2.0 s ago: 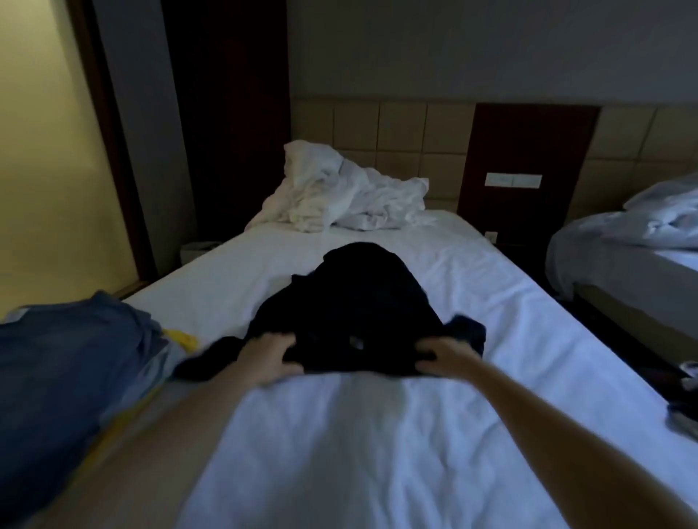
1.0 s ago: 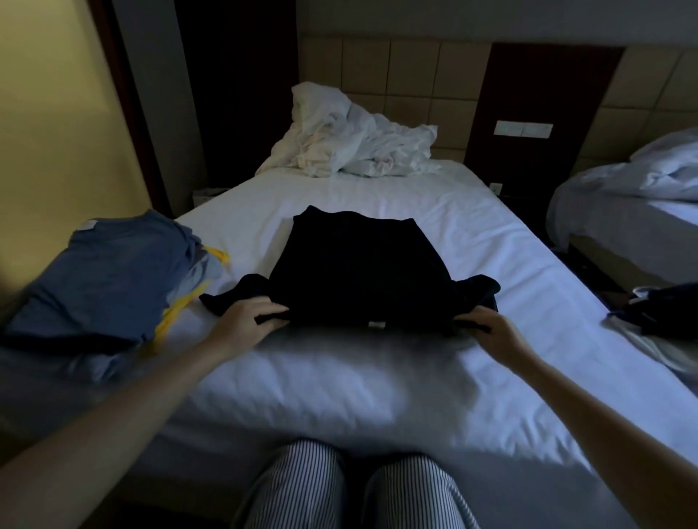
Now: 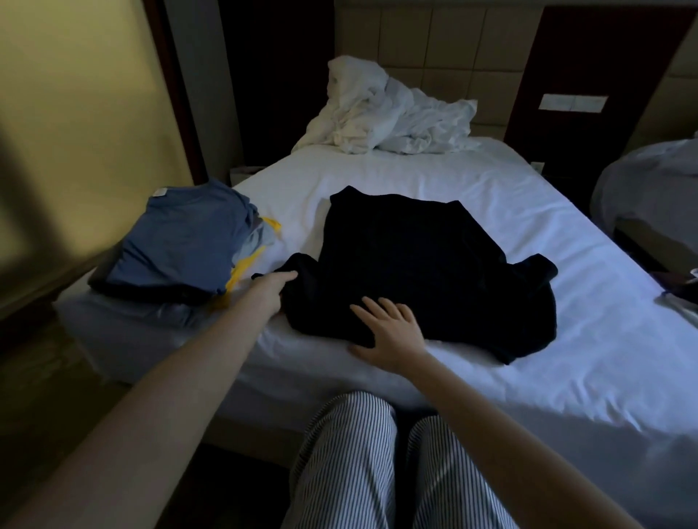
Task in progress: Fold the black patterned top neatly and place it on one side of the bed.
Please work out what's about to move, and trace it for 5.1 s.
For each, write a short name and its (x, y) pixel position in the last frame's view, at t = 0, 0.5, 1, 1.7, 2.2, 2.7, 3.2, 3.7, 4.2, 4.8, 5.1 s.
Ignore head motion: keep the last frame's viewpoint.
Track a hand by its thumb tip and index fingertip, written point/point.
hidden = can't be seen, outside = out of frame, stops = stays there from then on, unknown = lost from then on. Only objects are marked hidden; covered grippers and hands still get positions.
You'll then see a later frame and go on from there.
black T-shirt with colorful bear print: (412, 273) (403, 282) (421, 279) (409, 274) (415, 278) (422, 276) (412, 275) (430, 277) (428, 283) stops
left hand: (301, 272)/(286, 280) (240, 270)/(248, 279) (365, 296)/(368, 285) (455, 317)/(454, 298) (518, 328)/(516, 318) (557, 304)/(558, 308) (578, 290)/(575, 291) (476, 308)/(476, 302) (511, 334)/(512, 311) (408, 335)/(400, 322) (365, 373)/(357, 347)
right hand: (347, 341)/(350, 296) (330, 377)/(336, 359) (331, 397)/(339, 370) (525, 318)/(530, 307) (554, 325)/(539, 315) (564, 355)/(548, 343) (573, 354)/(559, 340) (588, 356)/(578, 332) (567, 364)/(546, 339) (523, 375)/(513, 335) (507, 367)/(491, 343)

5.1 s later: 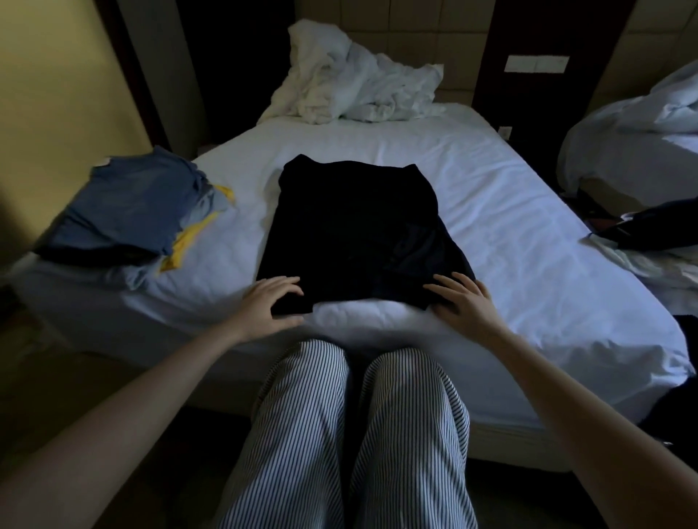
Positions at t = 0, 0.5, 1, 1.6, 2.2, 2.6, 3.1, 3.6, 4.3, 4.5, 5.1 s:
black T-shirt with colorful bear print: (358, 232) (353, 229) (343, 275) (342, 323) (348, 265) (352, 285) (352, 270) (349, 261) (352, 262) (348, 257) (325, 248)
left hand: (303, 314)/(301, 296) (285, 281)/(290, 276) (267, 298)/(247, 320) (231, 300)/(251, 277) (283, 188)/(269, 195) (294, 215)/(286, 214) (295, 209)/(270, 205) (320, 232)/(322, 219) (350, 217)/(340, 204) (364, 227)/(344, 205) (323, 192)/(320, 202)
right hand: (432, 301)/(425, 284) (440, 289)/(436, 286) (437, 301)/(444, 322) (447, 258)/(445, 276) (411, 177)/(420, 193) (399, 212)/(403, 211) (404, 199)/(417, 203) (368, 234)/(373, 219) (317, 288)/(316, 294) (324, 300)/(327, 301) (371, 239)/(360, 237)

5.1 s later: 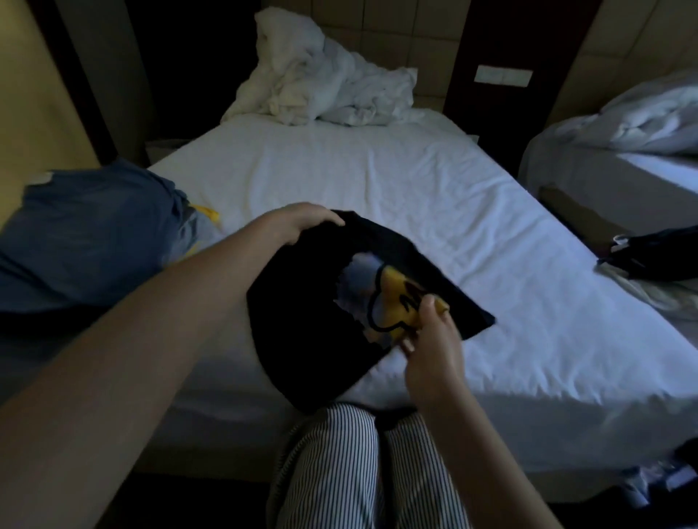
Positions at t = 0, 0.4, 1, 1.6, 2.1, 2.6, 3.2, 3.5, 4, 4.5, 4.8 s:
black T-shirt with colorful bear print: (354, 294) (348, 244) (350, 266) (350, 277) (350, 275) (350, 275) (344, 278) (344, 285) (344, 303) (344, 324) (335, 334)
left hand: (345, 224)/(341, 236) (293, 156)/(291, 164) (283, 272)/(278, 272) (268, 294)/(243, 300) (346, 260)/(343, 242) (334, 257)/(326, 238) (291, 249)/(269, 264) (296, 255)/(283, 254) (299, 243)/(277, 219) (310, 304)/(298, 279) (292, 311)/(277, 278)
right hand: (425, 293)/(411, 290) (451, 183)/(446, 185) (426, 277)/(432, 300) (438, 293)/(461, 294) (370, 263)/(370, 243) (370, 264)/(370, 246) (329, 244)/(332, 229) (329, 244)/(338, 241) (347, 255)/(353, 256) (356, 289)/(371, 283) (352, 308)/(369, 293)

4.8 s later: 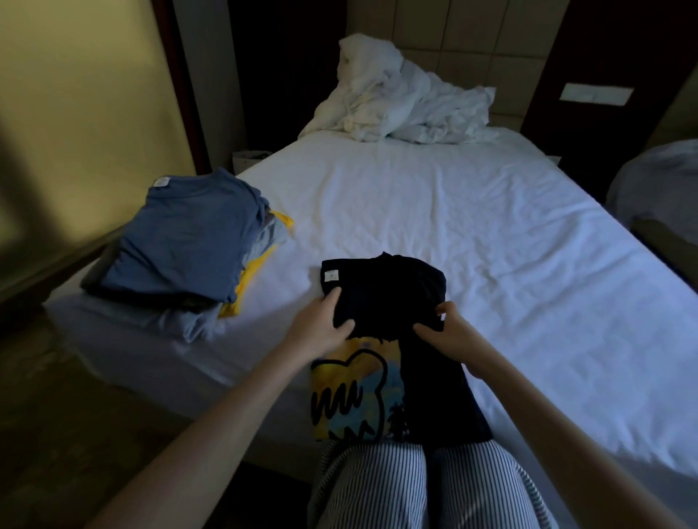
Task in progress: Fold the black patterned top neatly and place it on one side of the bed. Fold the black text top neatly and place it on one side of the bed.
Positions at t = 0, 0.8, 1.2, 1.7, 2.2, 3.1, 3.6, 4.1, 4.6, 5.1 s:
black T-shirt with colorful bear print: (393, 349) (298, 276) (184, 219) (213, 225) stops
left hand: (353, 321)/(341, 287) (260, 240)/(265, 195) (152, 186)/(131, 133) (196, 233)/(192, 212) (225, 221)/(227, 227) (644, 349)/(637, 357) outside/(688, 364) outside/(684, 360) (659, 311)/(665, 332) (547, 308)/(565, 298)
right hand: (412, 325)/(430, 313) (332, 247)/(344, 224) (213, 214)/(240, 182) (198, 255)/(222, 229) (264, 261)/(265, 243) (681, 377)/(664, 365) outside outside (689, 338)/(681, 342) (695, 352)/outside

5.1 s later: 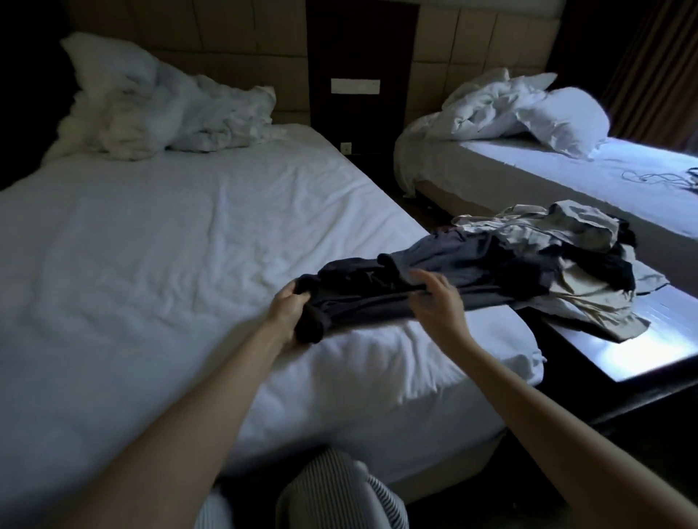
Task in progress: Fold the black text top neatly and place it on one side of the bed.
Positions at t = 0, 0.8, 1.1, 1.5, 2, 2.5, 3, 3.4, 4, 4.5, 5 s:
black T-shirt with West Coast text: (425, 278) (330, 316) (314, 315) (321, 320) (306, 317) (272, 322) (210, 287) (176, 329) (142, 312) (145, 327) (188, 337)
left hand: (312, 296)/(319, 283) (322, 303)/(327, 306) (408, 331)/(409, 325) (275, 351)/(306, 359) (340, 366)/(345, 339) (243, 242)/(249, 253) (47, 164)/(60, 168) (18, 281)/outside outside outside (63, 315)/(62, 307)
right hand: (412, 294)/(411, 269) (272, 393)/(275, 346) (366, 419)/(350, 396) (406, 345)/(386, 305) (365, 315)/(359, 315) (404, 292)/(389, 289) (364, 200)/(369, 209) (299, 291)/(293, 256) (299, 236)/(307, 217) (269, 226)/(271, 208) (267, 270)/(268, 257)

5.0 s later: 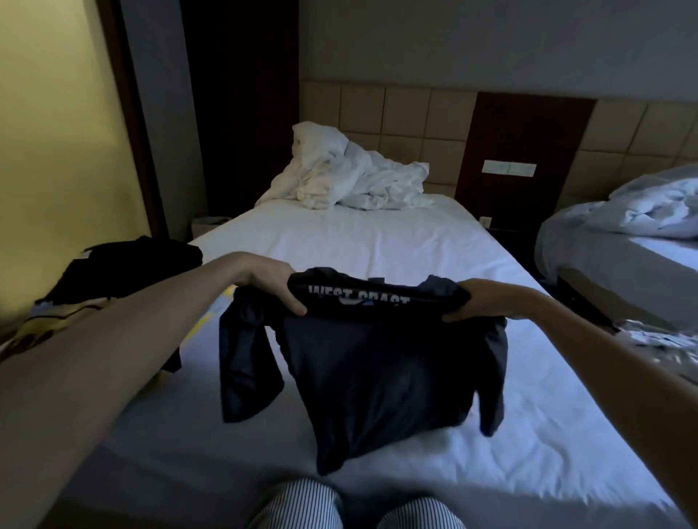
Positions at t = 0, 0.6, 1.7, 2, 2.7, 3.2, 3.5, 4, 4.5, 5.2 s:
black T-shirt with West Coast text: (371, 354) (360, 220) (359, 314) (365, 353) (366, 356) (364, 361) (378, 359) (371, 353) (362, 351) (376, 351)
left hand: (308, 313)/(302, 307) (301, 217)/(283, 220) (287, 337)/(291, 338) (293, 410)/(296, 398) (255, 330)/(259, 340) (239, 312)/(244, 313) (301, 347)/(307, 344) (336, 380)/(338, 357) (456, 366)/(457, 356) (494, 344)/(484, 344)
right hand: (440, 321)/(438, 311) (419, 233)/(419, 230) (467, 357)/(449, 350) (460, 447)/(445, 420) (287, 425)/(275, 394) (277, 481)/(272, 455) (287, 485)/(283, 468) (373, 430)/(363, 416) (495, 377)/(490, 394) (527, 408)/(528, 420)

